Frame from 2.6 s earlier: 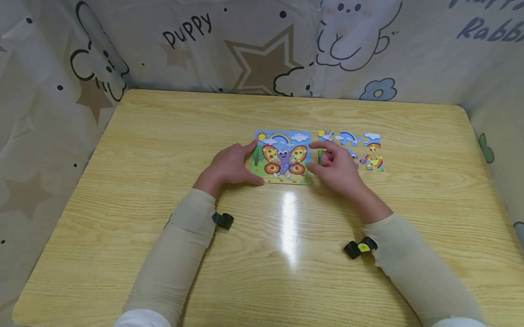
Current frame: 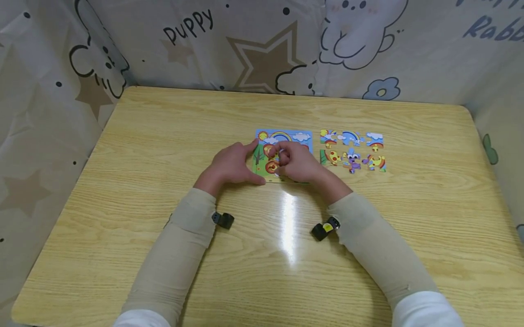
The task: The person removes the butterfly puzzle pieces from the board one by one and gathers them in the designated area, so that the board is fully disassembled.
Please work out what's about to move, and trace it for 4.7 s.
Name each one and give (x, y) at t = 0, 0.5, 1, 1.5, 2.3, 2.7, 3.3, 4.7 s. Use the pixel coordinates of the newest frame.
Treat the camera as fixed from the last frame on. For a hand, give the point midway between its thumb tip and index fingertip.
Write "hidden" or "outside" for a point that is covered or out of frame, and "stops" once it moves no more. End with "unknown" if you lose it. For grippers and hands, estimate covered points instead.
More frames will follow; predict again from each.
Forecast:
green puzzle piece with grass and wing tip: (265, 170) (265, 168) (264, 167) (268, 163) (297, 171) (305, 174) (321, 179) (326, 175)
right hand: (272, 165) (271, 165) (269, 167) (273, 165) (301, 173) (310, 177) (325, 182) (312, 173)

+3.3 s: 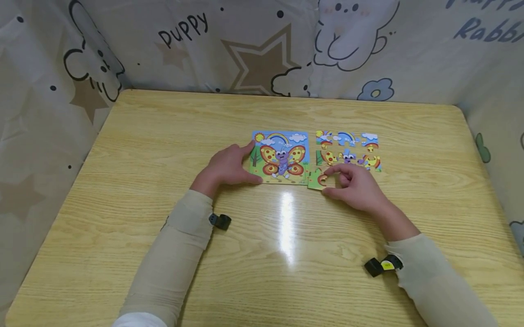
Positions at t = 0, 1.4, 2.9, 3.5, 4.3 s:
right hand: (321, 183) (309, 173) (285, 171) (285, 170) (283, 175)

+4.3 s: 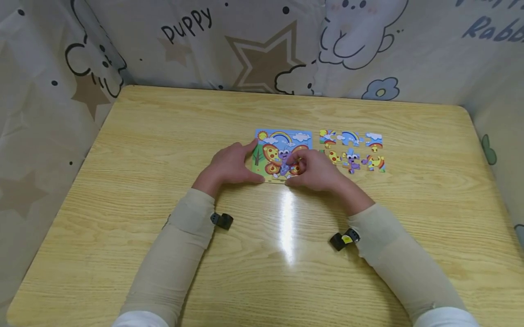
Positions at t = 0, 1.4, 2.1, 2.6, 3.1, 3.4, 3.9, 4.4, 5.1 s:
puzzle piece with purple butterfly body: (282, 171) (323, 178) (347, 182) (354, 184) (354, 184) (352, 183) hidden hidden hidden
right hand: (285, 174) (324, 182) (347, 183) (355, 186) (356, 186) (347, 178) (319, 174) (304, 172) (301, 169)

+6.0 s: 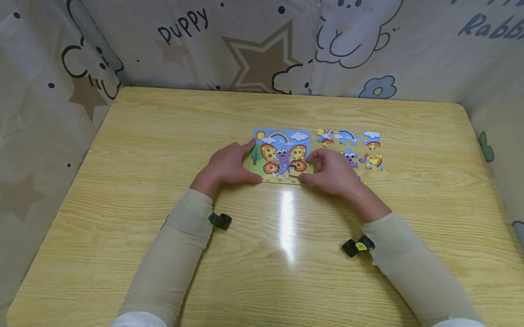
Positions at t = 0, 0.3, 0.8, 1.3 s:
puzzle piece with red-orange lower wing: (302, 168) (312, 170) (330, 174) (351, 180)
right hand: (302, 170) (312, 171) (330, 176) (350, 182)

